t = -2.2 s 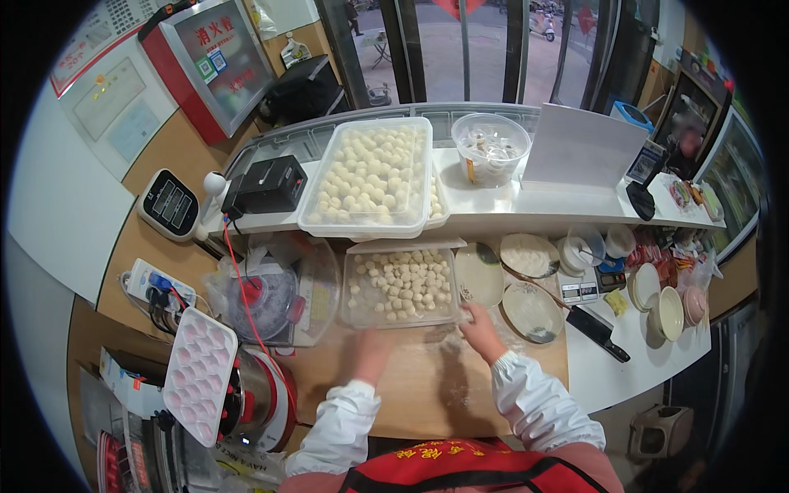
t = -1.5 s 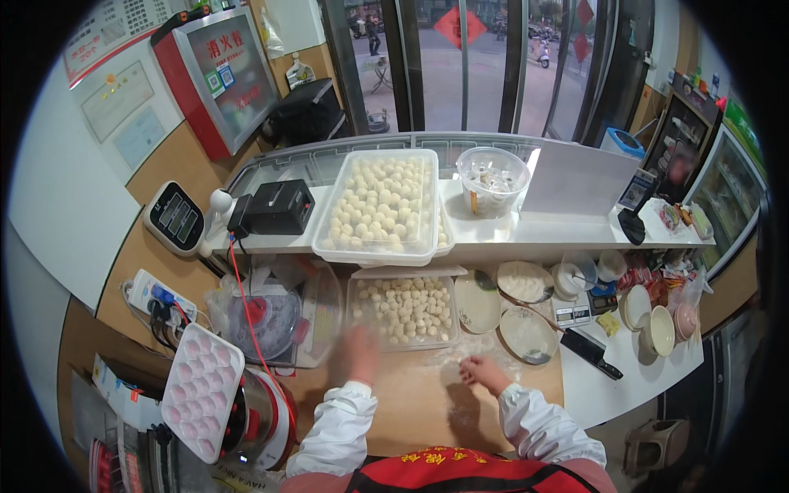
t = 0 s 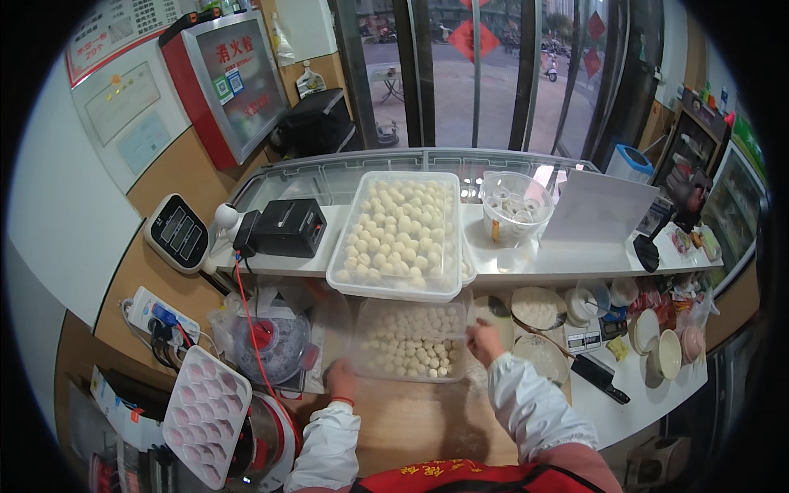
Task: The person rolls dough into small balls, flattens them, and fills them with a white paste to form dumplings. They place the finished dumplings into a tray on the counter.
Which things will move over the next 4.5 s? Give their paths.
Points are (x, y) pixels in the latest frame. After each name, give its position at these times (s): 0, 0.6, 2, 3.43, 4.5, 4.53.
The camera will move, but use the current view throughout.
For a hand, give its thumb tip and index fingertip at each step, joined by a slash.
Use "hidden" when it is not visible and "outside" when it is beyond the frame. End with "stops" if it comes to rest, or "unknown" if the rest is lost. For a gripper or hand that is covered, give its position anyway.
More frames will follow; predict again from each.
clear plastic tray of small dough pieces: (411, 344) (408, 341) (413, 336) (416, 323) stops
translucent plastic tray lid: (413, 319) (408, 336) (415, 332) (416, 319) stops
left hand: (345, 362)/(346, 363) (349, 362)/(347, 364) (352, 308)/(348, 307) (392, 370)/(399, 372) (374, 398)/(373, 393) (369, 401)/(368, 396)
right hand: (467, 328)/(470, 317) (463, 370)/(462, 357) (456, 309)/(457, 311) (521, 422)/(517, 429) (422, 425)/(418, 404) (428, 415)/(426, 394)

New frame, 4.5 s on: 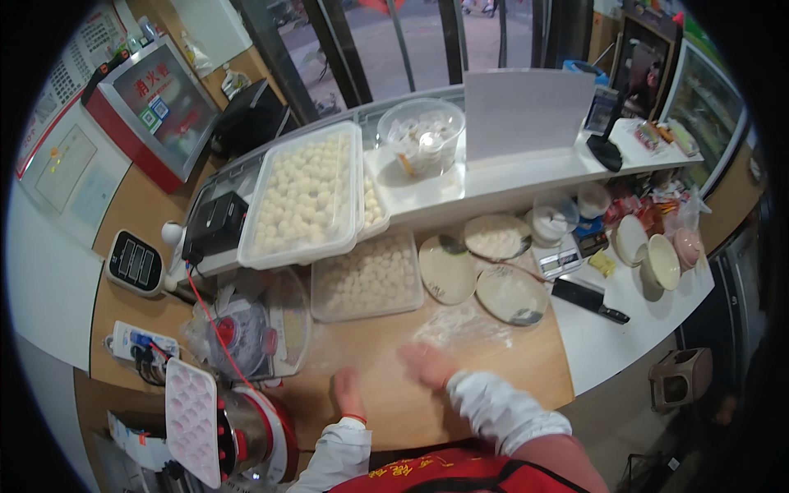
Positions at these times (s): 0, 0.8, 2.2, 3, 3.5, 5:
left hand: (349, 372)/(348, 367) (364, 377)/(367, 373) (444, 294)/(468, 295) (371, 393)/(365, 393) (337, 372)/(324, 366) (316, 391)/(316, 389)
right hand: (409, 374)/(402, 353) (451, 403)/(439, 391) (479, 304)/(470, 273) (537, 347)/(536, 343) (541, 363)/(541, 358) (518, 368)/(521, 361)

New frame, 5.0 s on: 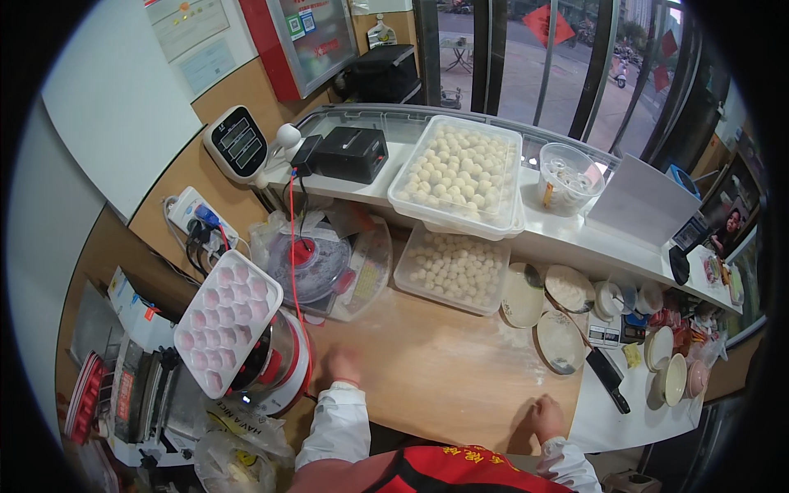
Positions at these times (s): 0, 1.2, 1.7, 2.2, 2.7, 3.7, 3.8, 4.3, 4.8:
left hand: (342, 346)/(343, 343) (401, 355)/(405, 358) (441, 362)/(443, 365) (503, 342)/(508, 350) (556, 360)/(544, 366) (454, 383)/(454, 385) (457, 382)/(458, 380) (475, 377)/(477, 375) (551, 388)/(552, 392)
right hand: (530, 408)/(535, 403) (484, 399)/(480, 387) (531, 385)/(529, 380) (520, 347)/(511, 343) (521, 358)/(507, 355) (526, 389)/(520, 391) (526, 390)/(520, 391) (525, 389)/(521, 394) (536, 378)/(529, 379)

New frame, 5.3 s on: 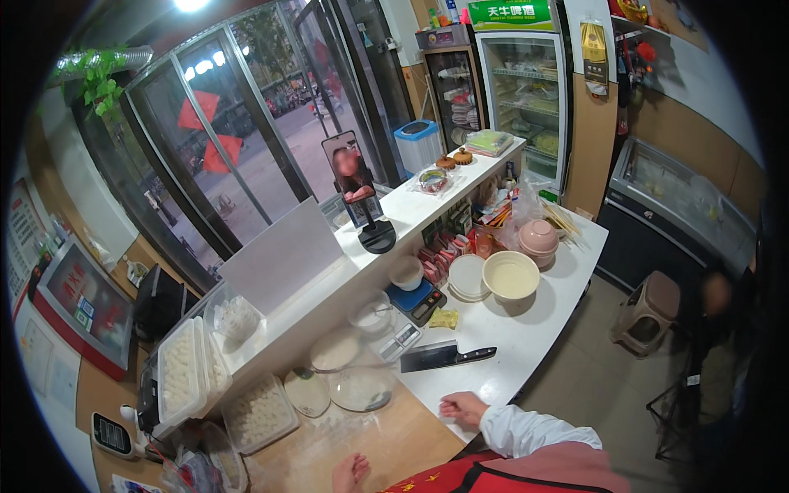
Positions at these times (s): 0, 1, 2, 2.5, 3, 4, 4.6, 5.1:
left hand: (348, 456)/(356, 454) (361, 459)/(374, 453) outside outside unknown
right hand: (443, 398)/(441, 403) (382, 439)/(380, 445) outside outside outside (447, 471)/(446, 469) outside outside

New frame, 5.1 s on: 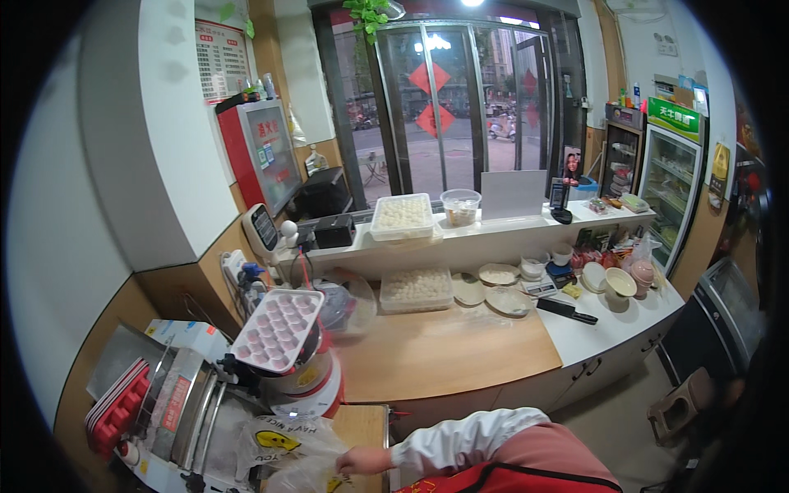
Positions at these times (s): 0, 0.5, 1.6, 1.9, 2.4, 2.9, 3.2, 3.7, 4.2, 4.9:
long strip of dough: hidden hidden (432, 347) (478, 342) (504, 363) (501, 364) (496, 357) (500, 355) (504, 363) (495, 358)
clear smiley-face plastic bag of dough: (308, 479) (292, 481) outside outside hidden hidden hidden hidden hidden hidden
left hand: (317, 454)/(314, 458) (285, 483)/(285, 488) outside outside (386, 427)/(389, 430) (424, 425)/(425, 426) (431, 413)/(430, 414) (429, 400)/(428, 403) (484, 377)/(482, 367) (480, 372)/(476, 364)
right hand: (343, 473)/(340, 472) outside (433, 340)/(431, 333) (488, 332)/(490, 325) (476, 376)/(475, 362) (473, 376)/(470, 360) (466, 358)/(471, 340) (473, 357)/(478, 343) (484, 365)/(486, 353) (478, 364)/(479, 352)

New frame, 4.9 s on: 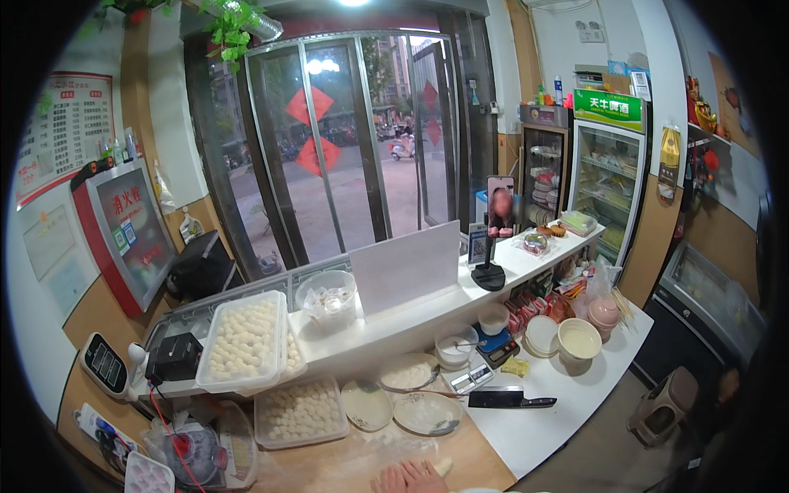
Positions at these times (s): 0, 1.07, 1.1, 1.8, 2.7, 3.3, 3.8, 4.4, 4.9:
long strip of dough: (425, 476) (411, 481) (413, 483) (452, 492) outside outside outside outside (476, 488)
left hand: outside/(403, 486) (387, 487)/(375, 473) (387, 487)/(376, 474) outside/(396, 487) outside outside (400, 492)/(388, 478) outside/(382, 492) outside
right hand: (404, 489)/(402, 473) (431, 482)/(427, 466) (432, 482)/(427, 468) outside/(412, 489) outside/(444, 482) (458, 488)/(457, 470) outside/(395, 475) outside/(418, 479) outside/(438, 485)

